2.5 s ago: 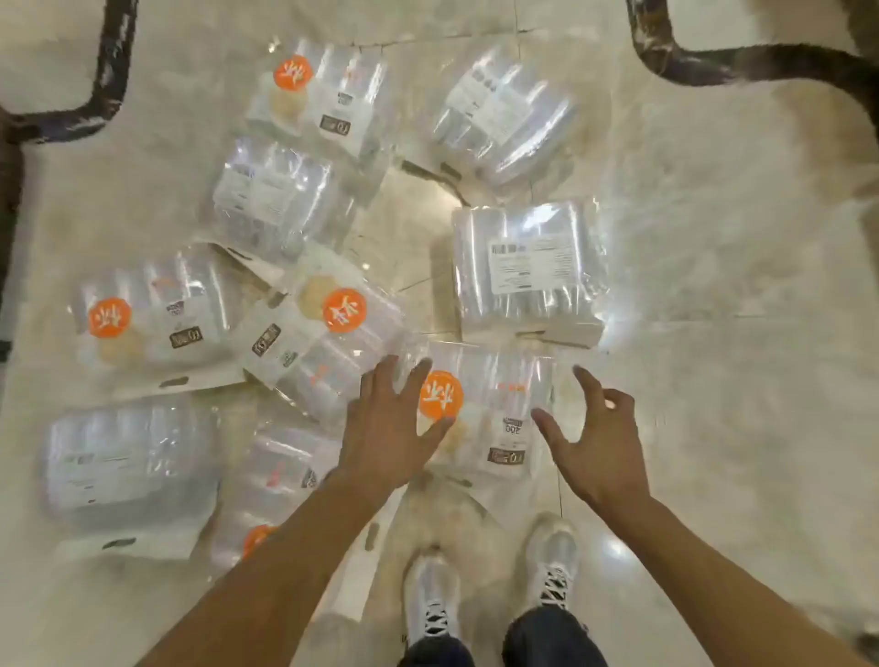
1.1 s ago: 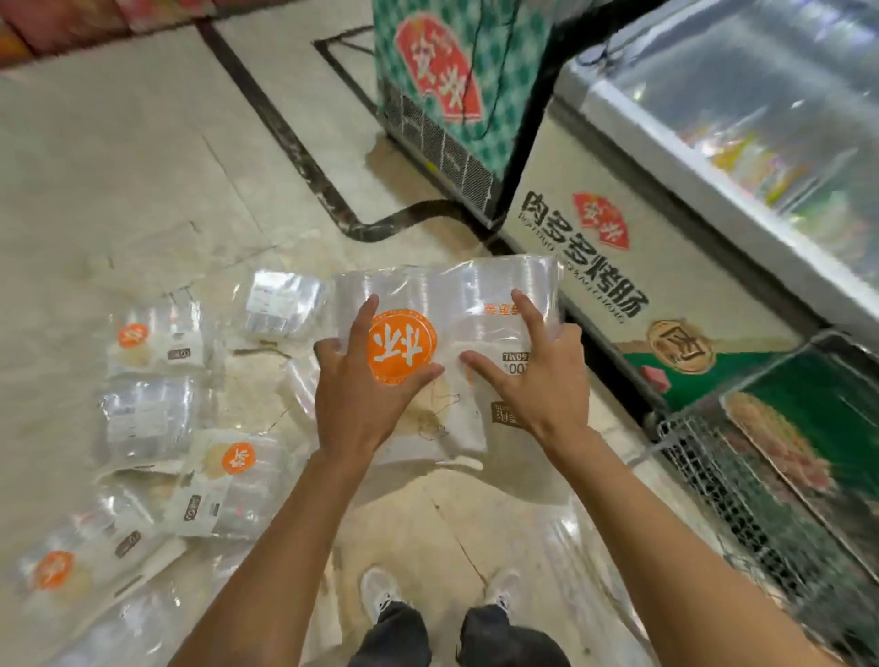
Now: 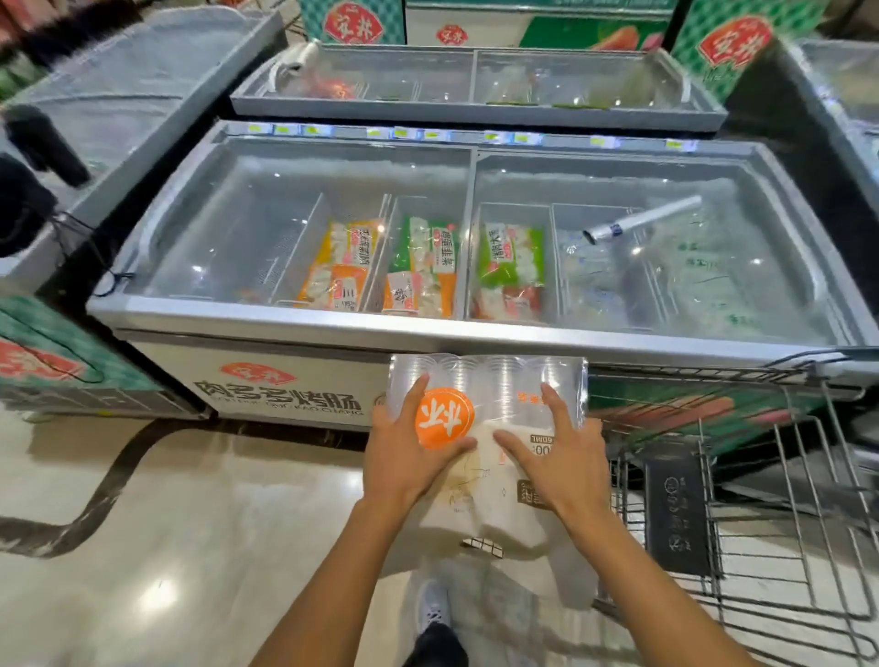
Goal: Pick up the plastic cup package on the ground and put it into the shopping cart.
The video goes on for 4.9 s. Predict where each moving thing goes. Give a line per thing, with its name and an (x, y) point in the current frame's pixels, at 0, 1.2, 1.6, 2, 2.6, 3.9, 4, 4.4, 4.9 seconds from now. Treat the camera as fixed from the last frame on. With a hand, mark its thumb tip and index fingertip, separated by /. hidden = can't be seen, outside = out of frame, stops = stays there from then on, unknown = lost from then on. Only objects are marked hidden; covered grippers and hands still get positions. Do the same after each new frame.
clear plastic cup package: (486, 447) (492, 430) (480, 441) stops
left hand: (480, 439)/(426, 373) (487, 420)/(460, 396) (474, 385)/(442, 367) (359, 421)/(289, 392) unknown
right hand: (498, 427)/(546, 380) (493, 428)/(522, 406) (484, 388)/(507, 363) (391, 402)/(406, 342) outside outside outside outside outside

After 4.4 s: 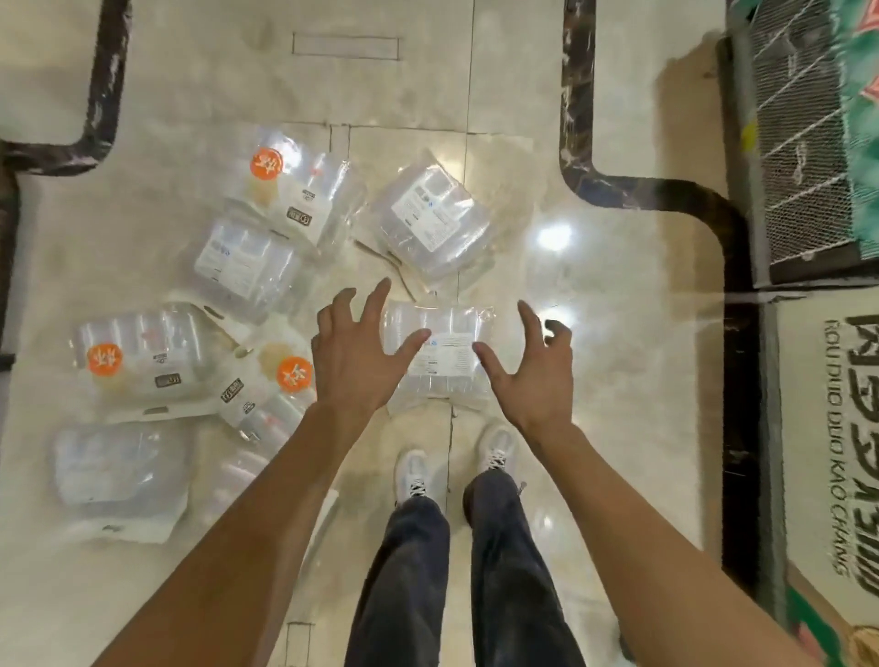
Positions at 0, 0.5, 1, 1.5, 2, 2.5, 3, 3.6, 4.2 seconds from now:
clear plastic cup package: (439, 355) (439, 352) (451, 344) (575, 261) hidden hidden hidden outside outside
left hand: (422, 327)/(379, 280) (434, 348)/(406, 317) (446, 346)/(415, 305) (572, 252)/(489, 62) unknown
right hand: (481, 341)/(524, 303) (447, 343)/(473, 312) (454, 336)/(487, 303) (623, 225)/(788, 123) unknown

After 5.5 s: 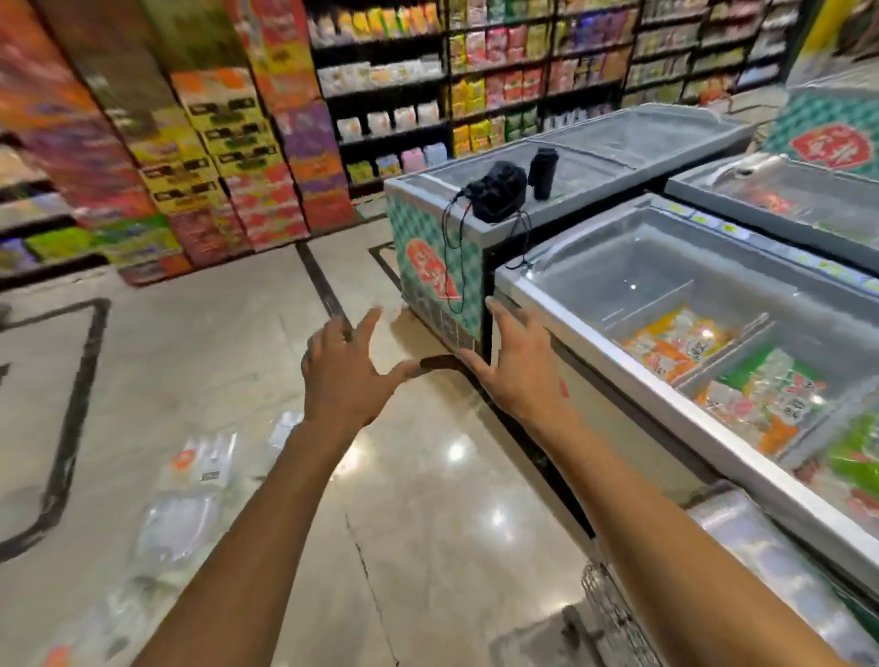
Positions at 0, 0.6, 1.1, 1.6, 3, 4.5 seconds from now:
clear plastic cup package: (286, 430) (286, 430) (286, 430) (286, 430) (299, 436) (317, 260)
left hand: (415, 355)/(371, 304) (277, 342)/(223, 307) (250, 350)/(201, 335) (220, 330)/(190, 320) (288, 424)/(275, 415) (325, 250)/(312, 226)
right hand: (456, 350)/(491, 299) (311, 318)/(331, 270) (299, 325)/(313, 295) (262, 317)/(286, 302) (294, 431)/(315, 419) (347, 257)/(394, 241)

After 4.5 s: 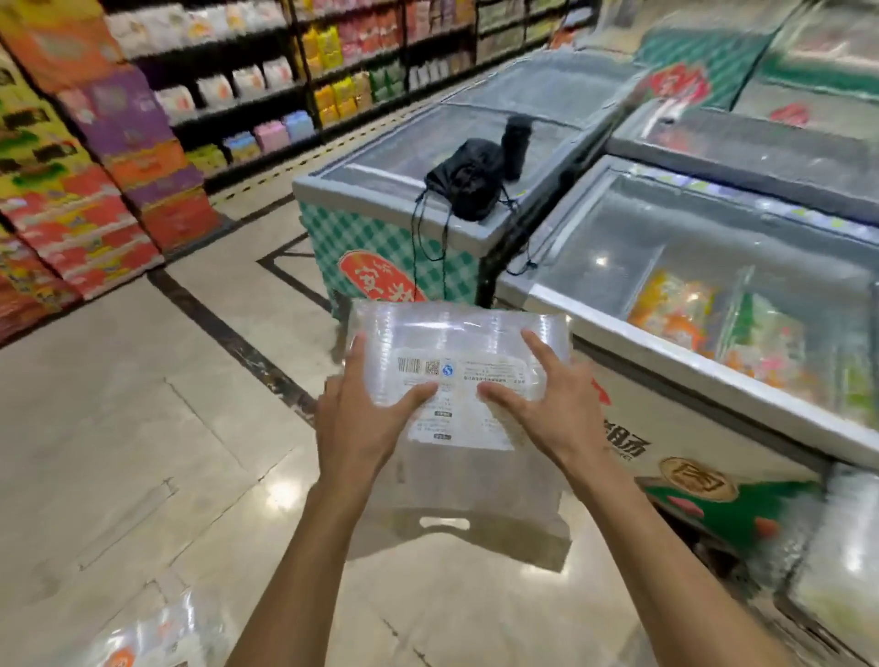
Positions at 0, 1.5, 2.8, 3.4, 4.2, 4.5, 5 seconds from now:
clear plastic cup package: (456, 415) outside outside stops
left hand: (436, 380)/(363, 325) outside outside/(768, 589) outside outside outside outside
right hand: (481, 381)/(527, 325) outside outside outside outside outside outside

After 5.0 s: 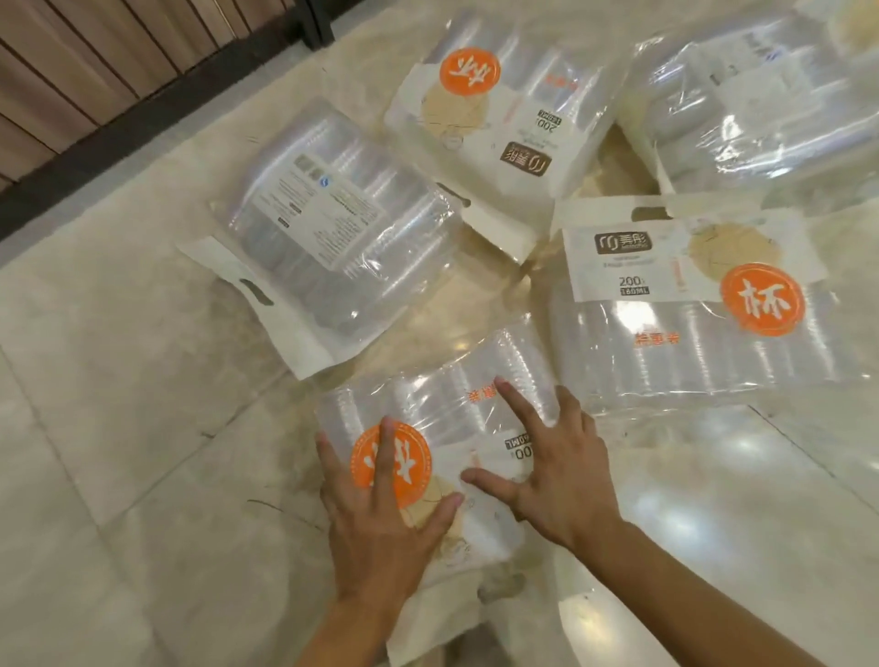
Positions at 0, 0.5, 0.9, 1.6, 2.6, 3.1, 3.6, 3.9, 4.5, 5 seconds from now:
clear plastic cup package: (442, 461) (475, 461) hidden hidden hidden hidden hidden hidden hidden hidden
left hand: (460, 498)/(382, 420) (491, 483)/(382, 362) unknown
right hand: (465, 467)/(506, 374) (553, 474)/(636, 320) unknown

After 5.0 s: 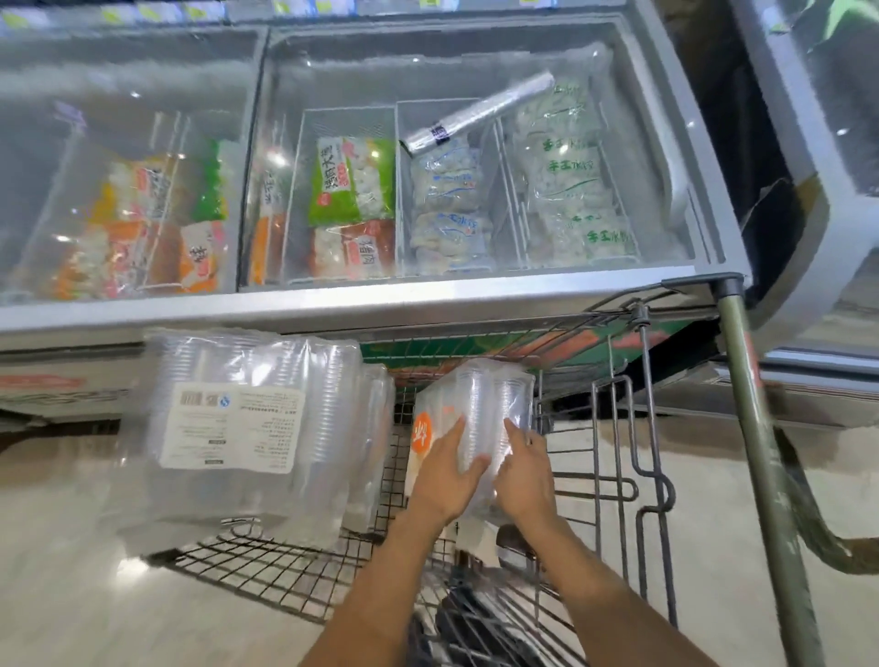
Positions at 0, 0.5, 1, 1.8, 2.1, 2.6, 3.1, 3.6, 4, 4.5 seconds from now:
clear plastic cup package: (470, 437) (459, 484) stops
left hand: (489, 449)/(461, 413) outside unknown
right hand: (509, 461)/(508, 419) (236, 578)/(274, 470) unknown

